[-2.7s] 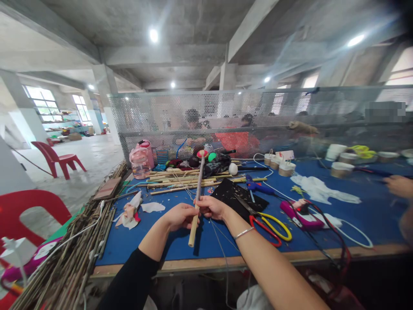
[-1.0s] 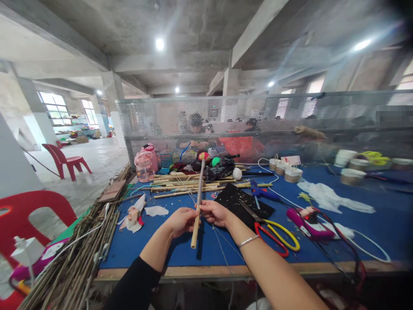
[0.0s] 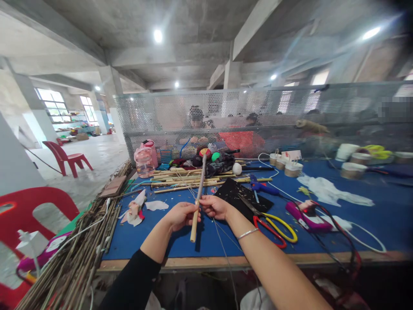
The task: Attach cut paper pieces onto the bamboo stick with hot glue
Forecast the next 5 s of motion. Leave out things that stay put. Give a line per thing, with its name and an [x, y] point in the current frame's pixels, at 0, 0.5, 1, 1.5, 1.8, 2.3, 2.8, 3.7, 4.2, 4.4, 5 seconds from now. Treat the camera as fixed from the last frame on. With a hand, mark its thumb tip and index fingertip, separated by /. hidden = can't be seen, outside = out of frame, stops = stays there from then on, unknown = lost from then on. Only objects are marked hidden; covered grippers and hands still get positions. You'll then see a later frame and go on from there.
left hand: [201, 206]/[200, 211] [201, 207]/[202, 212] [203, 207]/[200, 217] [200, 206]/[199, 217] [202, 210]/[195, 213] [199, 211]/[193, 214] [199, 211]/[192, 214] [202, 210]/[200, 214] [204, 214]/[199, 217] stops
right hand: [198, 202]/[200, 203] [197, 203]/[199, 205] [195, 203]/[199, 205] [194, 203]/[199, 206] stops

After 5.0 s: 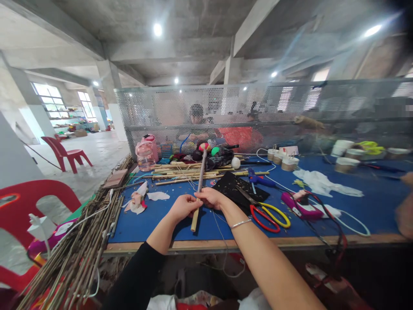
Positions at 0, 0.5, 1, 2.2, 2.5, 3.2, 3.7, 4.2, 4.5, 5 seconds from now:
left hand: [204, 202]/[197, 205] [204, 199]/[203, 203] [205, 202]/[205, 205] [195, 193]/[199, 195] [195, 192]/[197, 197] [199, 194]/[202, 196] [197, 194]/[200, 196] stops
right hand: [192, 194]/[200, 197] [198, 193]/[202, 196] [198, 193]/[201, 195] [202, 193]/[199, 190] [199, 193]/[195, 190] [207, 200]/[205, 203] [243, 239]/[242, 244] unknown

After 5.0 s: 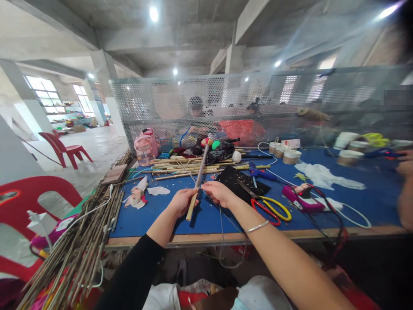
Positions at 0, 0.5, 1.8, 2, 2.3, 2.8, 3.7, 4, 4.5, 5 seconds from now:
left hand: [198, 189]/[199, 193] [196, 188]/[195, 184] [209, 190]/[207, 194] [210, 193]/[207, 197] [208, 192]/[208, 196] [208, 195]/[207, 198] [206, 194]/[202, 199] [207, 194]/[203, 198] [209, 194]/[203, 199] [206, 192]/[205, 199]
right hand: [200, 189]/[204, 190] [196, 188]/[195, 188] [201, 185]/[205, 189] stops

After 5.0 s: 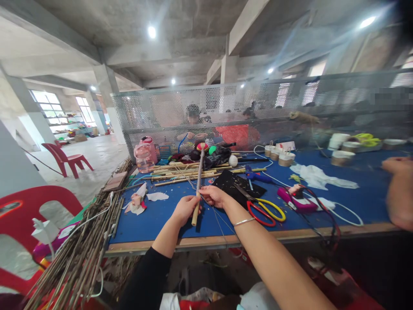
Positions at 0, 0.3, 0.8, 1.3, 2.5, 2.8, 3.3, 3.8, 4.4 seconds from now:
left hand: [202, 196]/[202, 202] [200, 195]/[202, 201] [199, 195]/[197, 192] [197, 194]/[197, 197] [187, 190]/[190, 199] [203, 198]/[201, 208] [204, 193]/[200, 200] [202, 195]/[198, 202] [198, 199]/[197, 202]

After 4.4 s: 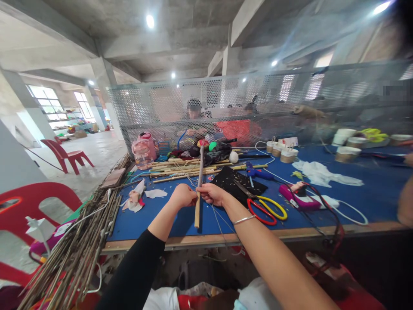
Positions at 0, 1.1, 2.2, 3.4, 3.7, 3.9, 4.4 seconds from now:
left hand: [197, 196]/[196, 200] [193, 199]/[193, 206] [194, 199]/[196, 204] [183, 217]/[185, 218] [185, 215]/[185, 219] [184, 212]/[183, 217] [180, 219]/[183, 210]

